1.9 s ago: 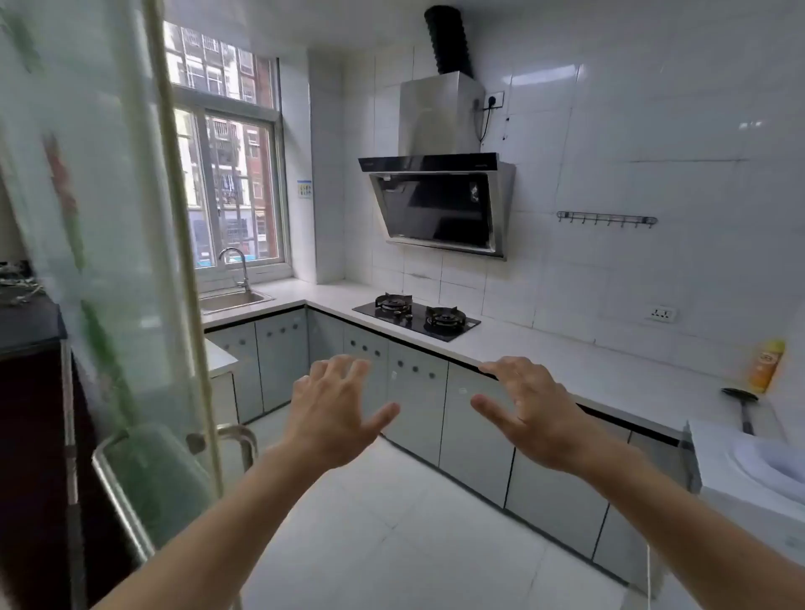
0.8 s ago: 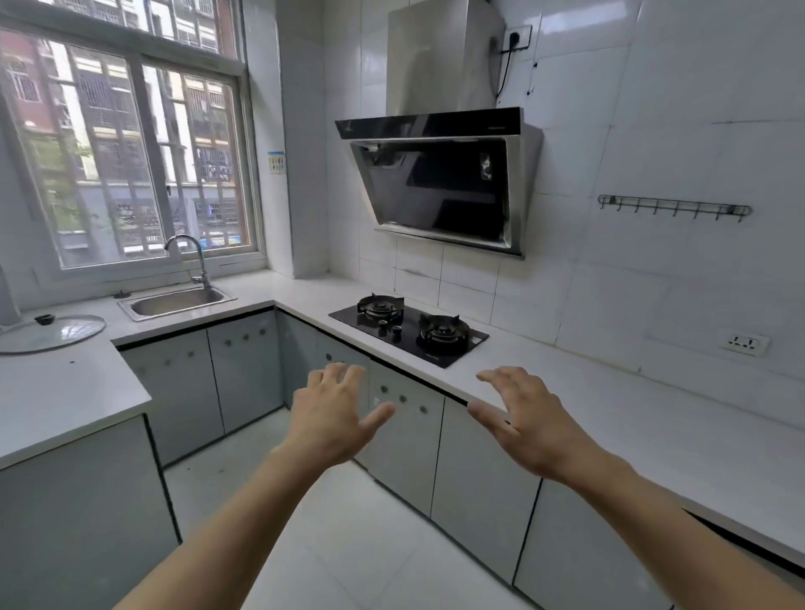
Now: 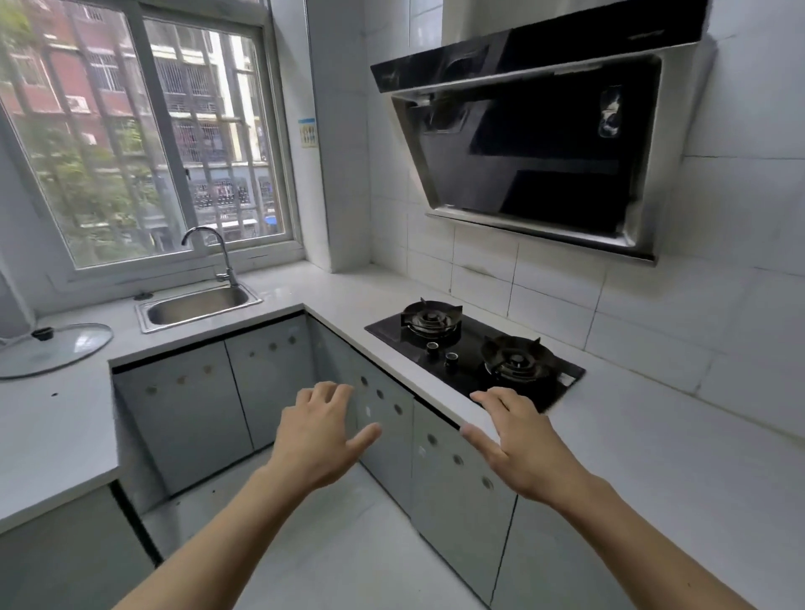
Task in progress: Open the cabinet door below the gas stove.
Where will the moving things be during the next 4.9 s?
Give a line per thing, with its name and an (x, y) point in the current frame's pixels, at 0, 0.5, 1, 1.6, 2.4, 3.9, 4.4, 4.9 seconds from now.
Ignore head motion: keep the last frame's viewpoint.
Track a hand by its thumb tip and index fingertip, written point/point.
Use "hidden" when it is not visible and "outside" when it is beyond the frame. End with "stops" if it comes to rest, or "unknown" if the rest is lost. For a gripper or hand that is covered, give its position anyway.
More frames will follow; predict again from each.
grey cabinet door with three vents (right-hinged): (459, 503) (459, 503) (459, 503) (459, 503) (483, 523) (457, 552) (473, 587) (479, 601)
left hand: (380, 422)/(353, 385) (362, 363)/(352, 344) (384, 362)/(381, 349) (398, 364)/(404, 352) (395, 380)/(406, 363) (389, 417)/(404, 406) (403, 423)/(421, 408) (409, 436)/(425, 420)
right hand: (465, 421)/(474, 389) (406, 377)/(423, 363) (414, 370)/(429, 368) (434, 385)/(422, 392) (442, 408)/(426, 404) (391, 474)/(427, 470) (411, 532)/(446, 521) (432, 562)/(463, 567)

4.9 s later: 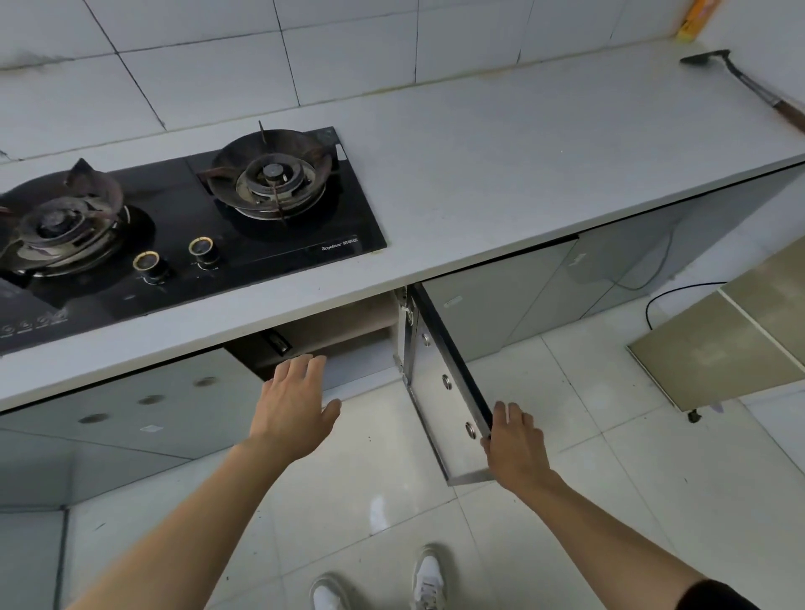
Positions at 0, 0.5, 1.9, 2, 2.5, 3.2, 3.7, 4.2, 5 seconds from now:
grey cabinet door with three vents (right-hinged): (447, 392) (445, 384) (389, 399) stops
grey cabinet door with three vents (left-hinged): (145, 413) (145, 413) (157, 406) (159, 408) (132, 453) (80, 489) (81, 527) (53, 550) (82, 483)
left hand: (338, 395)/(322, 355) (294, 397)/(275, 360) (143, 364)/(172, 354) (160, 370)/(169, 367) (170, 466)/(151, 467) outside/(11, 594) outside outside (41, 557)/(7, 547)
right hand: (483, 436)/(499, 402) (454, 402)/(460, 368) (236, 324)/(216, 312) (234, 324)/(215, 312) (194, 387)/(175, 362) (132, 459)/(117, 433) (137, 455)/(128, 431) (137, 459)/(128, 435) (207, 420)/(207, 394)

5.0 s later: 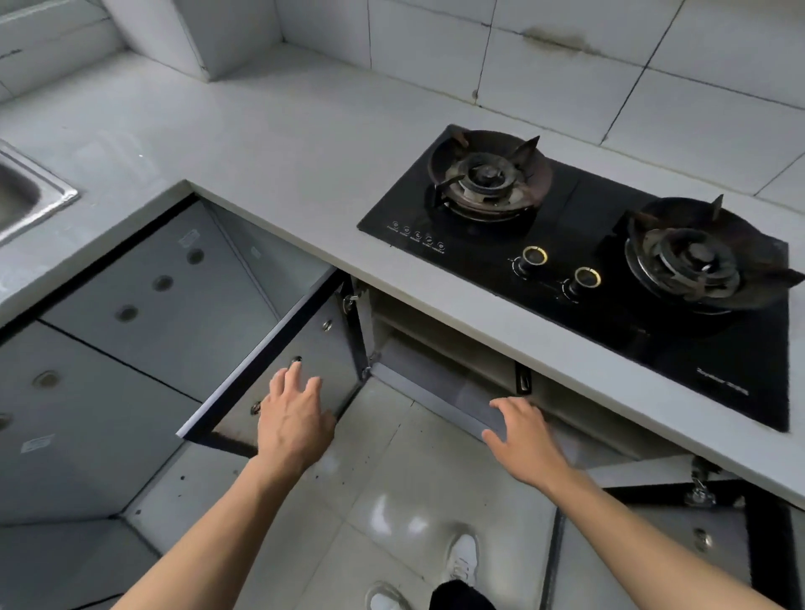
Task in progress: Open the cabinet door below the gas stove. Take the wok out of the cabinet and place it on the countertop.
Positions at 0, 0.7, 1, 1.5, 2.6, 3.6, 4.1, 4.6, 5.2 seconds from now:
black wok with long handle: (523, 377) (523, 377) (523, 377) (478, 352) (461, 385) (462, 392) (430, 467) outside outside
left hand: (328, 413)/(316, 383) (450, 368)/(448, 349) (466, 355)/(465, 335) (461, 360)/(460, 341) (443, 379)/(448, 372) (432, 425)/(431, 423) (397, 518)/(395, 513) outside outside
right hand: (484, 429)/(492, 401) (499, 377)/(515, 357) (506, 366)/(519, 342) (520, 378)/(520, 350) (545, 436)/(531, 409) (568, 484)/(539, 447) (611, 572)/(555, 517) outside/(621, 594) (423, 531)/(286, 488)

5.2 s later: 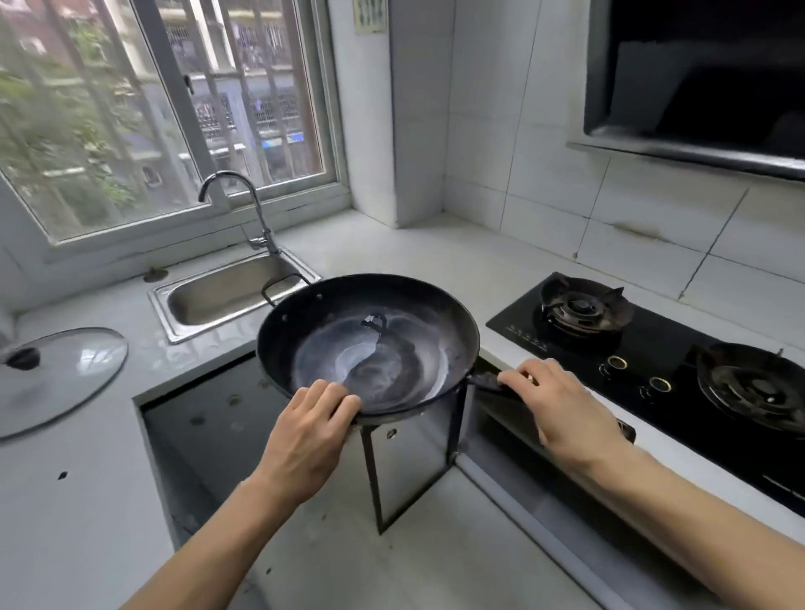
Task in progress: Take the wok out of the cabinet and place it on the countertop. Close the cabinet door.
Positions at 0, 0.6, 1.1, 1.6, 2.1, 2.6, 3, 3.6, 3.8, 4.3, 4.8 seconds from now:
grey cabinet door with three vents (left-hinged): (409, 459) (409, 459) (409, 459) (409, 459) (409, 459) (409, 459) (409, 459) (409, 459) (409, 459) (413, 375) (437, 405)
black wok with long handle: (369, 347) (388, 291) (414, 271) (427, 271) (431, 273) (436, 272) (435, 277) (435, 275) stops
left hand: (340, 417)/(348, 411) (353, 328)/(360, 321) (401, 277)/(404, 273) (409, 271)/(412, 266) (413, 270)/(413, 266) (415, 272)/(416, 267) (408, 284)/(416, 284) (410, 304)/(413, 297) (411, 331)/(411, 329) (391, 389)/(388, 390) (417, 417)/(421, 413)
right hand: (551, 413)/(501, 380) (520, 332)/(485, 304) (517, 290)/(492, 271) (511, 285)/(490, 267) (507, 283)/(488, 267) (510, 288)/(491, 271) (507, 302)/(492, 285) (505, 305)/(496, 288) (496, 308)/(496, 294) (502, 388)/(506, 374) (536, 411)/(545, 394)

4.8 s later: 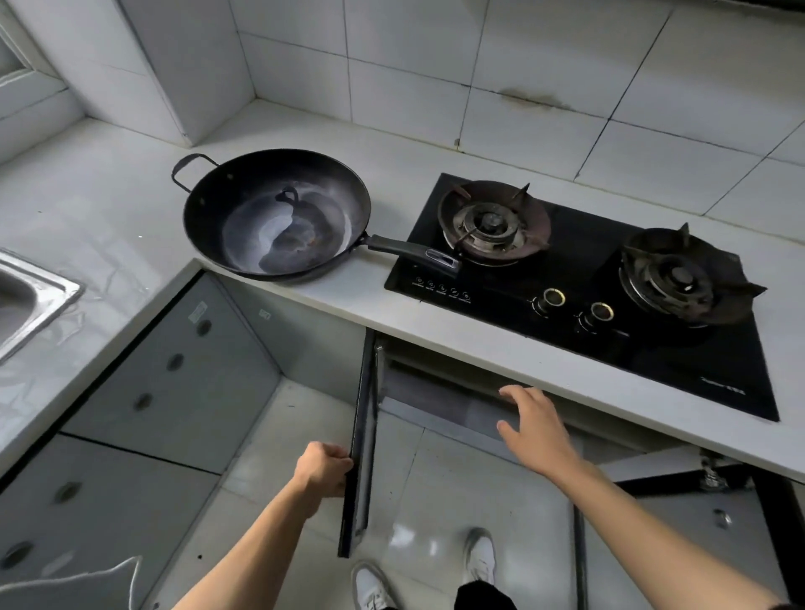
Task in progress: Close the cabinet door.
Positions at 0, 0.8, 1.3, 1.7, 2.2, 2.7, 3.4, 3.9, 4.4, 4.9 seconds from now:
grey cabinet door with three vents (right-hinged): (686, 535) (686, 535) (686, 535) (686, 535) (686, 535) (686, 535) outside (718, 599) (682, 577) (624, 517)
grey cabinet door with three vents (left-hinged): (362, 440) (446, 396) (439, 384) (436, 384) (425, 387) stops
left hand: (342, 473)/(347, 471) (484, 430)/(496, 407) (500, 400)/(492, 384) (504, 388)/(513, 382) (576, 380)/(561, 357) (703, 439)/(689, 394) outside/(778, 481) (760, 540)/(729, 490) (683, 506)/(658, 462) (571, 438)/(554, 405)
right hand: (500, 421)/(501, 388) (583, 411)/(586, 379) (590, 415)/(583, 379) (593, 425)/(585, 380) (679, 475)/(692, 440) outside outside outside outside (694, 521)/(670, 536)

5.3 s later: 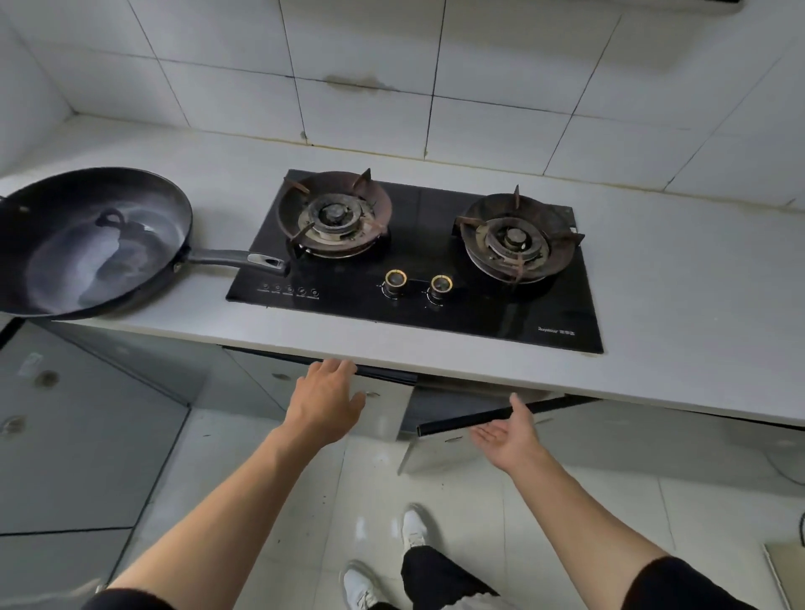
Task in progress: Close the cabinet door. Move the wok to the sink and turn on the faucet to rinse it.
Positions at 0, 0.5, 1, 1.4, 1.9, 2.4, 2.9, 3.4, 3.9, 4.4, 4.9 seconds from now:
grey cabinet door with three vents (right-hinged): (475, 434) (476, 421) (480, 414) (482, 411) (446, 414) (446, 414) hidden hidden hidden hidden hidden
black wok with long handle: (85, 241) (85, 241) (85, 241) (85, 241) (85, 241) (85, 241) (85, 241) (85, 241) (82, 244) (81, 246) (65, 242)
left hand: (363, 390)/(352, 367) (382, 369)/(371, 349) (381, 369)/(367, 348) (374, 367)/(359, 346) (320, 344)/(303, 322) (127, 299)/(101, 273) outside (0, 255)/outside (5, 311)/outside outside outside
right hand: (508, 395)/(486, 425) (512, 371)/(481, 396) (514, 361)/(479, 384) (509, 351)/(485, 379) (394, 294)/(391, 300) (224, 261)/(229, 235) (144, 249)/(154, 222) (178, 264)/(192, 227) (192, 267)/(194, 247) (207, 271)/(192, 249) (199, 247)/(183, 229)

